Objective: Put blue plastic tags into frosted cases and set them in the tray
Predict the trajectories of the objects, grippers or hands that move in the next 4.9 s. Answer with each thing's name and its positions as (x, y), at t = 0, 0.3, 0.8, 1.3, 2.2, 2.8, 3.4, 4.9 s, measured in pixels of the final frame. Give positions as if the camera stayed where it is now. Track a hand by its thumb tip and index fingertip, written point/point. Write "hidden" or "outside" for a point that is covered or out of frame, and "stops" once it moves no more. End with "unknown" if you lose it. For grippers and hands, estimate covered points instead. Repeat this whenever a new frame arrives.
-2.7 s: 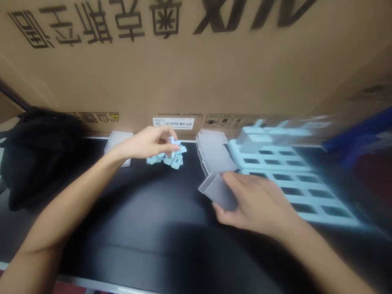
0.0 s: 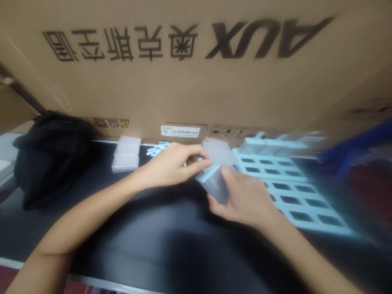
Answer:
frosted plastic case: (216, 185) (215, 194) (210, 204) (205, 213) (201, 218) (225, 172) stops
blue plastic stick: (201, 161) (187, 155) (165, 144) hidden hidden hidden hidden hidden
blue slotted tag lid: (208, 173) (206, 182) (200, 191) (195, 198) (174, 157) hidden hidden hidden
left hand: (210, 162)/(208, 161) (183, 149)/(180, 152) (164, 148)/(160, 147) (193, 217)/(205, 189) (171, 164)/(178, 157) (173, 162)/(181, 161) (207, 205)/(208, 206) (209, 199)/(210, 196)
right hand: (213, 192)/(222, 183) (212, 200)/(221, 195) (209, 210)/(219, 206) (206, 220)/(207, 211) (209, 230)/(211, 221) (236, 189)/(235, 173) (237, 178)/(232, 169) unknown

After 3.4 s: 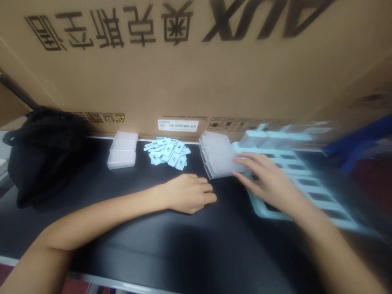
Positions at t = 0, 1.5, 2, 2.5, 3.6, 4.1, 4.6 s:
frosted plastic case: hidden hidden (294, 144) (307, 139) (197, 204) (193, 211) (194, 214)
blue plastic stick: hidden hidden hidden (331, 126) (172, 132) (164, 138) hidden
blue slotted tag lid: hidden hidden hidden (318, 132) (188, 192) (183, 199) (184, 202)
left hand: (205, 200)/(206, 201) (207, 194)/(208, 191) (207, 194)/(208, 190) (207, 194)/(208, 191) (165, 129)/(164, 130) (159, 140)/(162, 138) (172, 224)/(192, 198)

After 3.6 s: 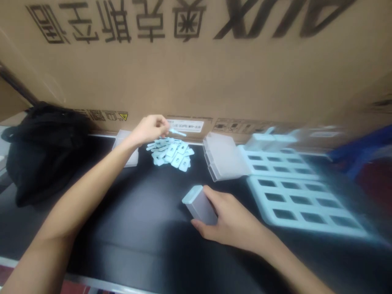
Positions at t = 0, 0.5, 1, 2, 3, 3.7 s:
frosted plastic case: (202, 207) (198, 214) (199, 217) (194, 220) (196, 225) (128, 137)
blue plastic stick: (176, 132) (167, 138) hidden hidden hidden hidden
blue slotted tag lid: (192, 194) (188, 202) (189, 205) (157, 145) hidden hidden
left hand: (169, 129)/(168, 130) (162, 139)/(165, 137) (178, 228)/(198, 202) (154, 153)/(160, 144) (186, 244)/(195, 220) (116, 140)/(116, 135)
right hand: (195, 221)/(206, 211) (194, 228)/(203, 216) (195, 234)/(190, 209) (194, 238)/(203, 223) (192, 241)/(189, 218) (189, 225)/(194, 215)

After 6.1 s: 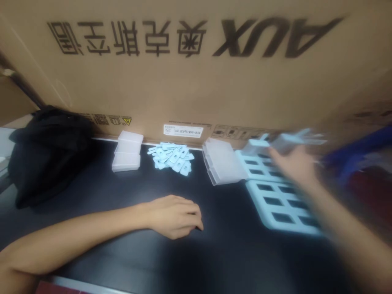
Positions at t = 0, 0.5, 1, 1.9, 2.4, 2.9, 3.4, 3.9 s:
frosted plastic case: (283, 146) (216, 207) (205, 216) (201, 220) (199, 227) (196, 228) (197, 227) (200, 233)
blue plastic stick: (303, 133) (204, 181) (162, 150) (165, 148) hidden hidden hidden hidden
blue slotted tag lid: (293, 138) (208, 192) (195, 201) (190, 207) (186, 215) (166, 154) (169, 154) hidden
left hand: (191, 227)/(200, 229) (193, 184)/(193, 164) (167, 144)/(162, 142) (168, 151)/(165, 149) (187, 238)/(204, 213) (172, 167)/(168, 154) (167, 164)/(175, 153) (188, 237)/(189, 234)
right hand: (268, 147)/(287, 149) (209, 214)/(217, 199) (200, 225)/(208, 214) (200, 231)/(207, 218) (201, 240)/(198, 220) (202, 246)/(203, 226) (201, 245)/(203, 225) (199, 245)/(197, 223)

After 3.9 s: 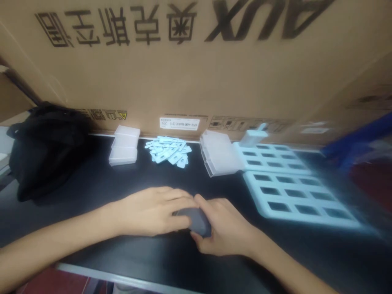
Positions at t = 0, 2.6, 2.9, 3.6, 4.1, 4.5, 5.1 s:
frosted plastic case: (251, 140) (250, 136) (250, 124) (190, 133) (192, 147) (175, 194) (157, 176)
blue plastic stick: (262, 127) (259, 121) (261, 104) hidden hidden hidden hidden
blue slotted tag lid: (257, 133) (254, 128) (255, 113) (183, 132) hidden hidden hidden
left hand: (183, 225)/(184, 222) (151, 190)/(155, 190) (170, 195)/(171, 195) (181, 180)/(183, 175) (150, 186)/(148, 182) (154, 190)/(157, 175) (139, 186)/(145, 174)
right hand: (195, 232)/(193, 213) (240, 137)/(260, 134) (238, 127)/(251, 120) (177, 143)/(187, 128) (182, 157)/(185, 139) (169, 208)/(169, 190) (167, 204)/(172, 188)

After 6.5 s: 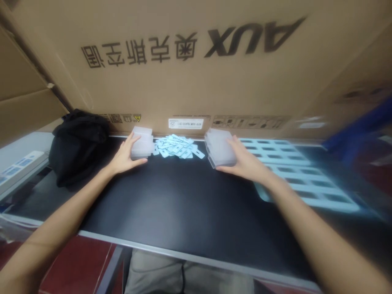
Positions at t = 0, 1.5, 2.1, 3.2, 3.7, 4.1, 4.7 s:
frosted plastic case: hidden hidden (221, 161) (221, 178) (207, 178) (203, 166) (197, 151)
blue slotted tag lid: hidden hidden (194, 158) (207, 191) (203, 190) (201, 189) (203, 183)
left hand: (147, 161)/(140, 136) (178, 176)/(180, 171) (196, 165)/(193, 164) (200, 195)/(199, 183) (200, 194)/(200, 182) (200, 194)/(198, 185) (202, 194)/(207, 178)
right hand: (216, 168)/(225, 138) (197, 155)/(204, 143) (225, 169)/(227, 163) (229, 184)/(224, 166) (216, 186)/(199, 169) unknown

